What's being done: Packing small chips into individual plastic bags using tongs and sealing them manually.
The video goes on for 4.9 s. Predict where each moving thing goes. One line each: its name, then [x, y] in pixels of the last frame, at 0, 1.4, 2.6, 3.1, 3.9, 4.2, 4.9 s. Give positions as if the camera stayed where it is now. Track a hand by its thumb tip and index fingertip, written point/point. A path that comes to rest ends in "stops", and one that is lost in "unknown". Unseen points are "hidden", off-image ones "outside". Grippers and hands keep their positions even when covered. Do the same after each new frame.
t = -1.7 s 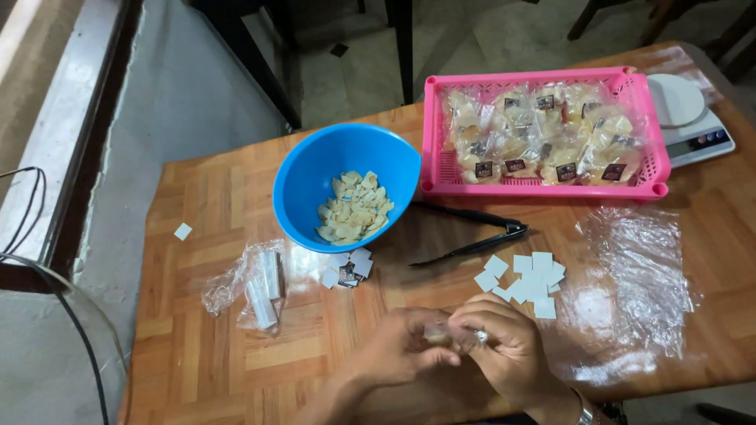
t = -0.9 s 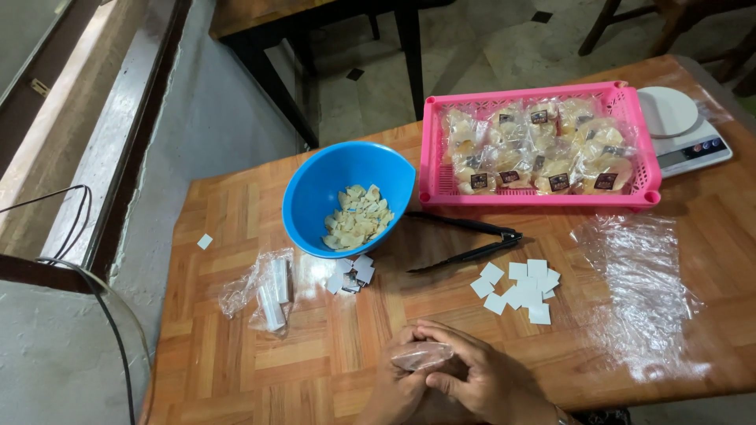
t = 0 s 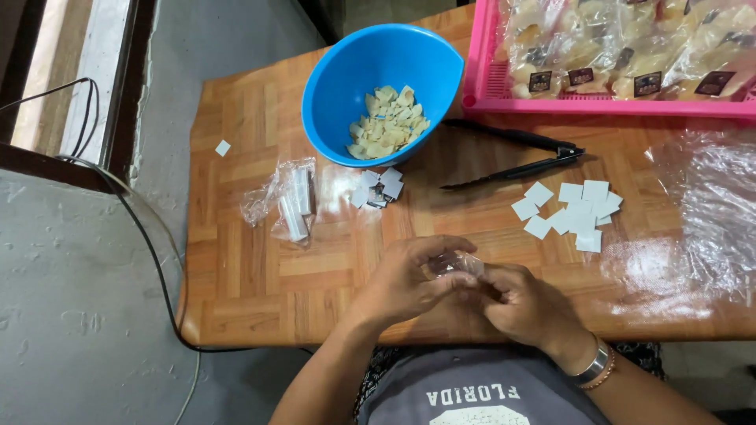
small clear plastic bag of chips: [456, 267] [449, 292] [447, 281] [440, 285] [450, 291] [450, 283] [450, 273]
left hand: [474, 280]/[475, 252] [455, 259]/[434, 268] [451, 281]/[438, 231] [399, 270]/[401, 261] [451, 256]/[450, 260] [449, 239]/[454, 247] [442, 211]/[450, 212]
right hand: [472, 296]/[484, 302] [457, 296]/[445, 284] [458, 289]/[443, 288] [455, 293]/[442, 278] [457, 294]/[442, 283] [461, 291]/[446, 278] [462, 286]/[452, 279]

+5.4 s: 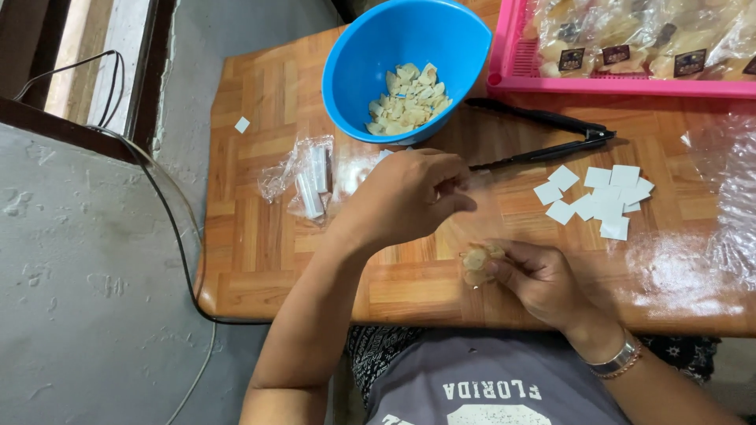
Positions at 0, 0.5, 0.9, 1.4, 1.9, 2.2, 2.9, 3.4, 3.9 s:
small clear plastic bag of chips: [477, 242] [473, 239] [471, 247] [474, 241] [479, 253] [467, 257] [471, 266] [475, 269] [474, 274]
left hand: [477, 204]/[460, 189] [463, 180]/[462, 180] [444, 189]/[448, 191] [449, 182]/[466, 159] [464, 232]/[478, 203] [463, 228]/[475, 206] [466, 239]/[466, 220] [466, 235]/[470, 232] [438, 257]/[472, 243]
right hand: [486, 263]/[475, 244] [478, 265]/[467, 251] [477, 266]/[469, 261] [483, 266]/[469, 251] [481, 287]/[477, 272] [490, 279]/[480, 240] [479, 262]/[468, 233] [490, 232]/[479, 225] [490, 248]/[482, 241]

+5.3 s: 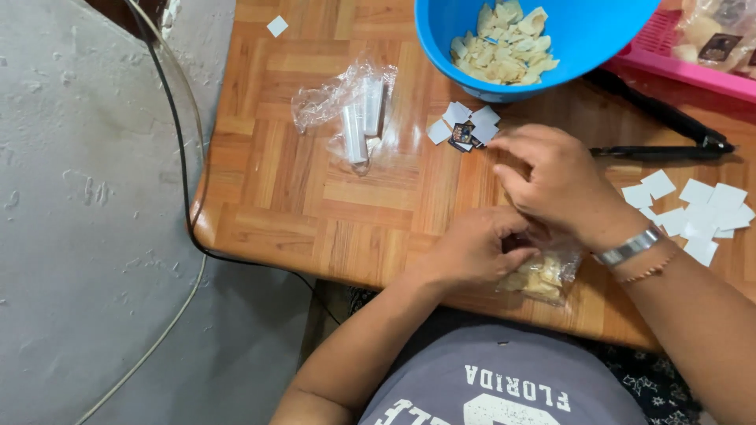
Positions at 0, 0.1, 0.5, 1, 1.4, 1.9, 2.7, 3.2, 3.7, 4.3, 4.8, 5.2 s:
small clear plastic bag of chips: [541, 272] [539, 269] [537, 270] [536, 269] [538, 272] [555, 280] [570, 282] [552, 277] stops
small black label sticker: [463, 133] [463, 133] [458, 134] [459, 140] [478, 159] [555, 238] [565, 235] [548, 237] [549, 232] [547, 234] stops
left hand: [539, 254]/[533, 240] [536, 255]/[539, 239] [531, 254]/[531, 242] [529, 253]/[537, 240] [527, 250]/[534, 249] [538, 249]/[553, 231] [552, 242]/[564, 229] [546, 241]/[543, 239] stops
right hand: [491, 165]/[490, 140] [473, 150]/[472, 128] [453, 145]/[458, 124] [450, 149]/[453, 127] [473, 174]/[471, 150] [541, 247]/[546, 227] [555, 248]/[554, 225] [549, 233]/[574, 241] [545, 240]/[556, 234] [550, 239]/[546, 226] stops

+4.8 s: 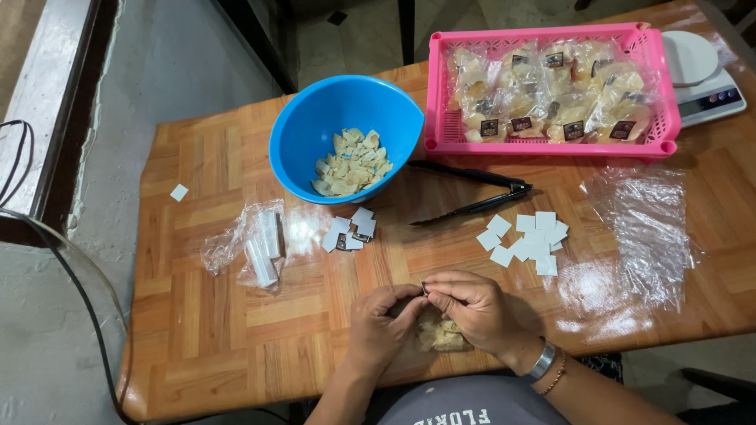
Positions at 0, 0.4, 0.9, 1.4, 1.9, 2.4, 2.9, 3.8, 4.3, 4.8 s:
small clear plastic bag of chips: [441, 333] [442, 331] [440, 332] [441, 333] [442, 333] [441, 332] [441, 332] [438, 318] [436, 329] [436, 322]
small black label sticker: [424, 290] [424, 291] [424, 291] [424, 294] [424, 294] [424, 292] [423, 296] [422, 288] [422, 289] [445, 290]
right hand: [430, 297]/[423, 288] [428, 298]/[424, 291] [428, 300]/[425, 292] [429, 303]/[426, 294] [430, 301]/[425, 295] [429, 300]/[425, 294] [422, 304]/[421, 298] [499, 275]/[501, 260] [425, 290]/[423, 288] [455, 296]/[445, 275]

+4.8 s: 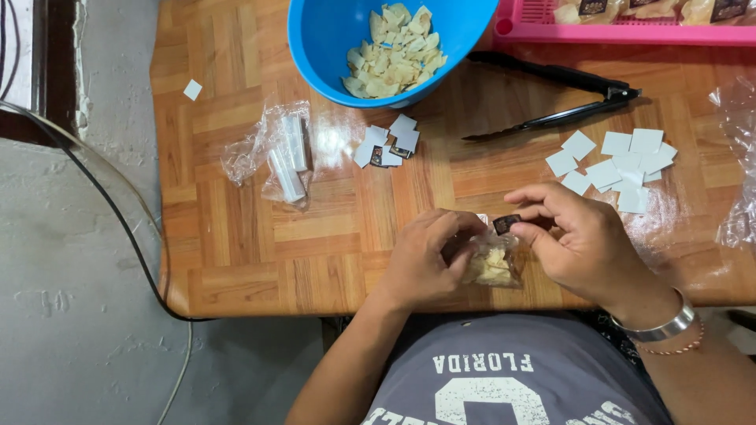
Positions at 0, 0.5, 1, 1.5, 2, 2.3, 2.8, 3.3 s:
small black label sticker: [506, 223] [497, 253] [485, 261] [491, 264] [489, 259] [493, 262] stops
left hand: [471, 245]/[480, 231] [492, 266]/[489, 254] [461, 261]/[476, 254] [489, 258]/[488, 254] [472, 261]/[488, 226] [489, 259]/[498, 238] [460, 241]/[479, 242] [486, 247]/[485, 217]
right hand: [518, 231]/[509, 205] [499, 240]/[491, 248] [493, 255]/[487, 249] [502, 253]/[492, 234] [490, 260]/[492, 199] [496, 258]/[481, 214] [490, 261]/[485, 225] [498, 253]/[503, 247]

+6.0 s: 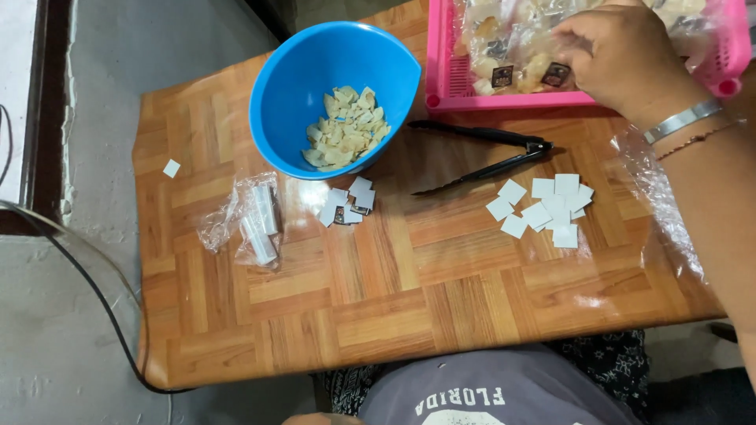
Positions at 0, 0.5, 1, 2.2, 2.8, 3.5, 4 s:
empty clear plastic bag: hidden hidden [658, 155] outside [472, 312] [456, 275] [427, 313]
right hand: [561, 49]/[555, 31] [672, 181]/[690, 135] [687, 173]/[676, 166] outside [443, 290]/[435, 293] [486, 279]/[470, 287] [461, 302]/[468, 312]

